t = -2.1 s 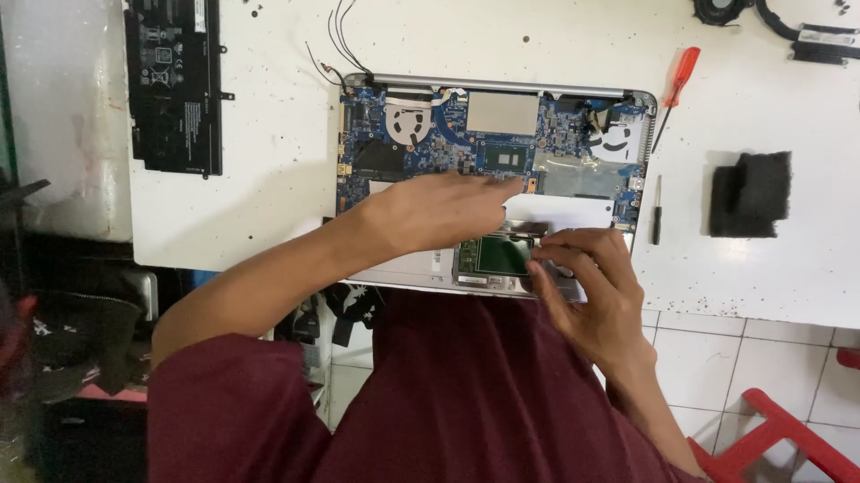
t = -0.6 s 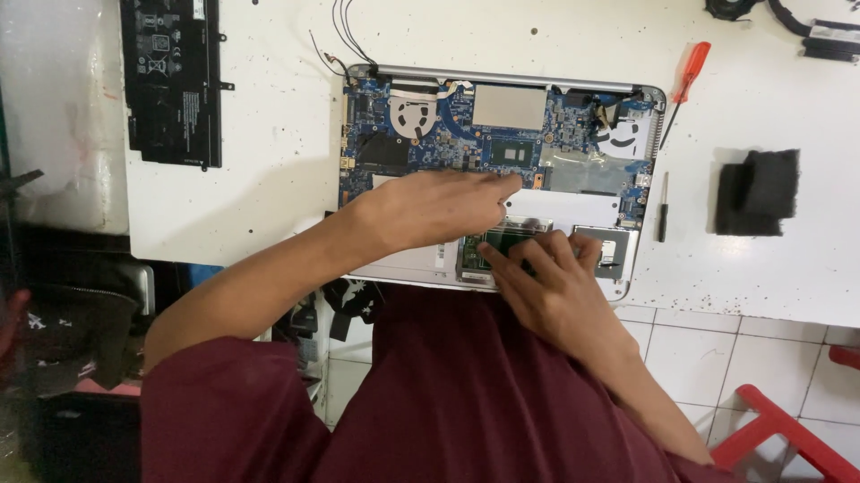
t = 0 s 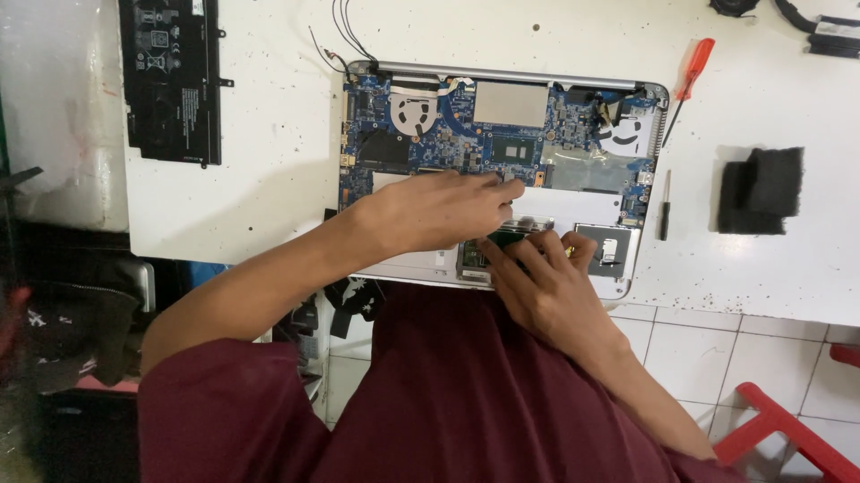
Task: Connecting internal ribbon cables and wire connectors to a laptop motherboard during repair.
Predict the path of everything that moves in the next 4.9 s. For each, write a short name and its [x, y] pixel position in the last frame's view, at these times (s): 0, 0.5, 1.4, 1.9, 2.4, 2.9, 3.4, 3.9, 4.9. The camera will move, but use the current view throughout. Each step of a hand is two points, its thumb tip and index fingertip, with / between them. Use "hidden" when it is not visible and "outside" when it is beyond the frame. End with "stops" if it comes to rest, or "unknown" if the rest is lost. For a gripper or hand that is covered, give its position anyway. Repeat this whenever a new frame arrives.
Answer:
left hand: [466, 217]/[495, 209] [478, 221]/[490, 194] [470, 217]/[465, 209] [471, 213]/[472, 194] [476, 217]/[481, 195] stops
right hand: [496, 266]/[480, 248] [495, 260]/[476, 247] [494, 245]/[475, 238] [499, 248]/[474, 236] [503, 249]/[475, 238] [494, 265]/[473, 245] stops

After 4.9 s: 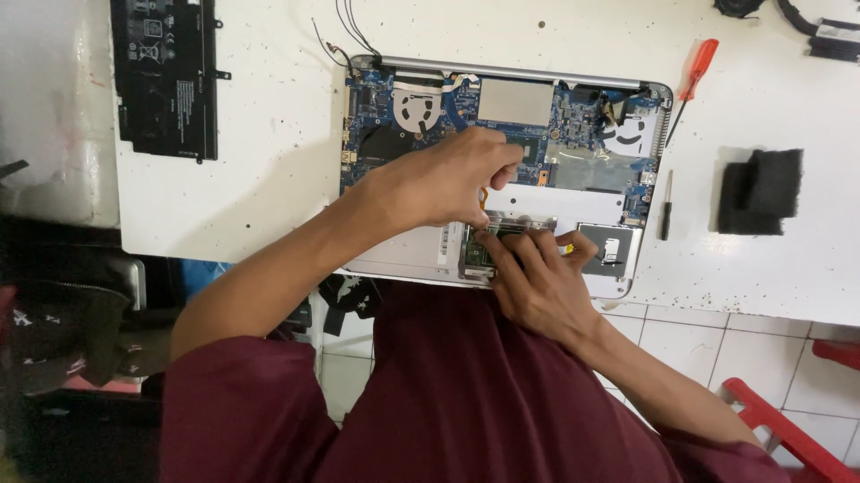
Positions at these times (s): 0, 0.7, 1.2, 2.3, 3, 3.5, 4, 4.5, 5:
orange flex ribbon cable: [482, 205] [482, 206] [483, 220] [482, 212] [488, 194] [491, 190] [486, 189] [486, 182] [483, 182]
left hand: [480, 224]/[490, 192] [480, 227]/[491, 191] [486, 215]/[478, 208] [498, 207]/[496, 193] [471, 199]/[474, 170] [509, 159]/[529, 137] [491, 166]/[498, 151] [484, 138]/[482, 121] [479, 172]/[484, 136]
right hand: [504, 264]/[483, 238] [508, 262]/[487, 243] [504, 265]/[484, 245] [518, 272]/[495, 260] [744, 226]/[730, 207] [680, 158]/[687, 142] [701, 159]/[698, 154] [588, 182]/[581, 174] [604, 182]/[597, 174]

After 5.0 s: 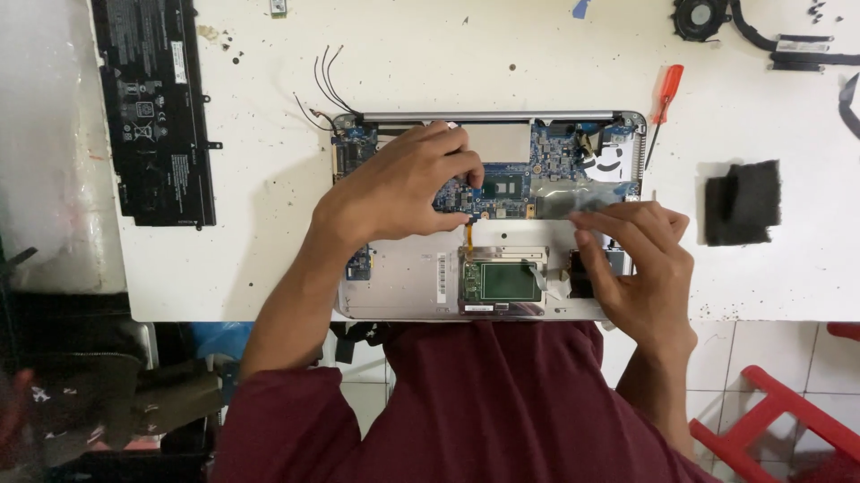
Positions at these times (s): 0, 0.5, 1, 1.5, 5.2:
left hand: [464, 222]/[465, 189] [472, 215]/[475, 185] [466, 215]/[459, 211] [468, 213]/[457, 218] [459, 118]/[469, 94]
right hand: [584, 228]/[577, 221] [600, 227]/[593, 224] [574, 233]/[565, 224] [574, 221]/[563, 214] outside

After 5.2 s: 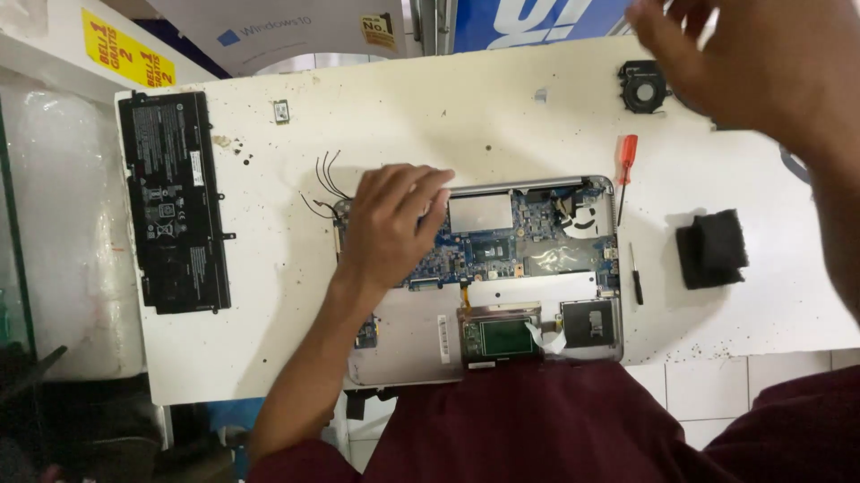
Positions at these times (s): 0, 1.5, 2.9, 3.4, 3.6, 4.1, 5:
left hand: [449, 200]/[456, 179] [507, 212]/[505, 209] [498, 208]/[508, 203] [495, 201]/[515, 200] [491, 200]/[513, 198] [492, 204]/[512, 198] [503, 203]/[509, 199]
right hand: [646, 54]/[659, 58] [525, 209]/[524, 196] [522, 194]/[524, 189] [526, 193]/[528, 191] [527, 200]/[529, 195] stops

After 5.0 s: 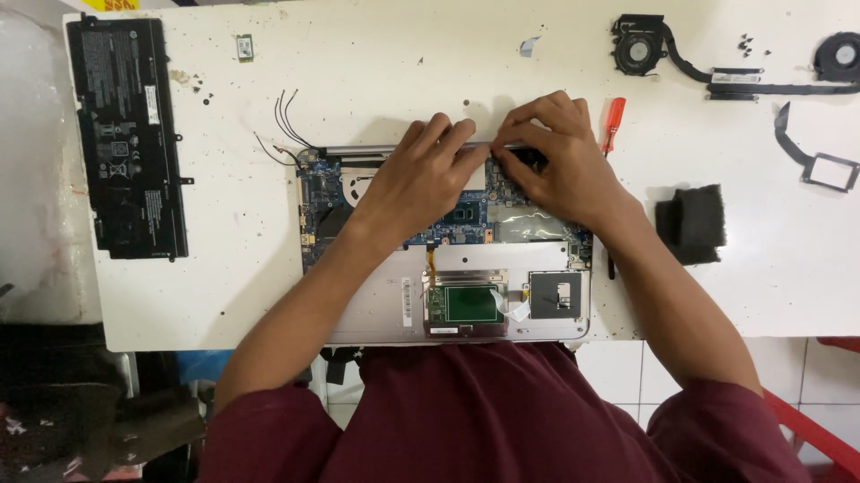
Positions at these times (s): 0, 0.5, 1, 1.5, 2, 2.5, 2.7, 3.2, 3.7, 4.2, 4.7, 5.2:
left hand: [470, 156]/[478, 153] [469, 155]/[482, 154] [482, 156]/[481, 153] [487, 154]/[482, 149] [476, 149]/[488, 151] [487, 156]/[490, 142] [487, 156]/[489, 142] [487, 155]/[484, 143] [488, 155]/[487, 147] [483, 159]/[485, 153] [483, 160]/[480, 160] [462, 156]/[481, 157]
right hand: [500, 155]/[500, 147] [494, 150]/[501, 148] [496, 154]/[501, 149] [507, 149]/[505, 137] [513, 143]/[510, 134] [508, 157]/[497, 147] [507, 157]/[495, 149] [503, 155]/[491, 149] [504, 153]/[492, 151] [495, 159]/[497, 153] [527, 131]/[520, 130] [545, 132]/[532, 135]

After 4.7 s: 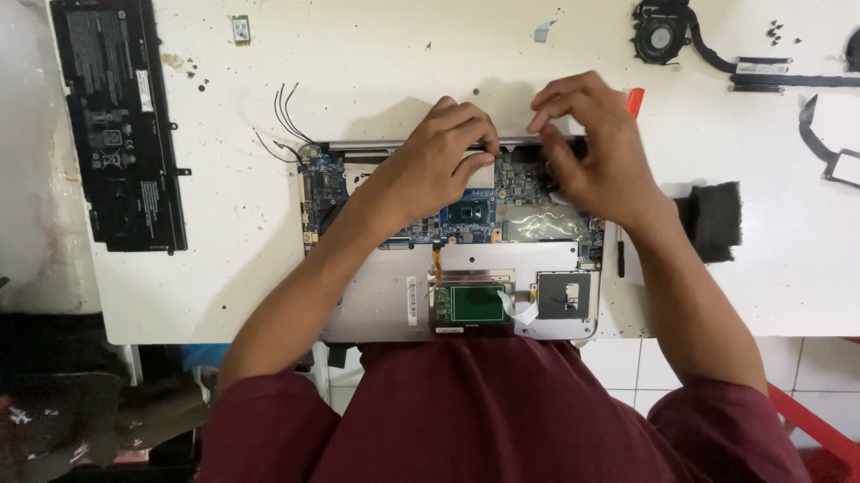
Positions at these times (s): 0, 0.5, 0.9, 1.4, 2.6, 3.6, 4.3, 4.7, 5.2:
left hand: [494, 160]/[491, 159] [472, 154]/[491, 155] [455, 165]/[498, 158] [469, 173]/[494, 156] [491, 170]/[488, 167] [497, 156]/[494, 158] [500, 154]/[497, 155] [498, 152]/[498, 151] [493, 157]/[496, 158]
right hand: [543, 131]/[535, 130] [562, 132]/[548, 135] [571, 126]/[554, 122] [580, 123]/[562, 117] [503, 164]/[511, 160] [507, 159]/[511, 149] [504, 159]/[507, 152] stops

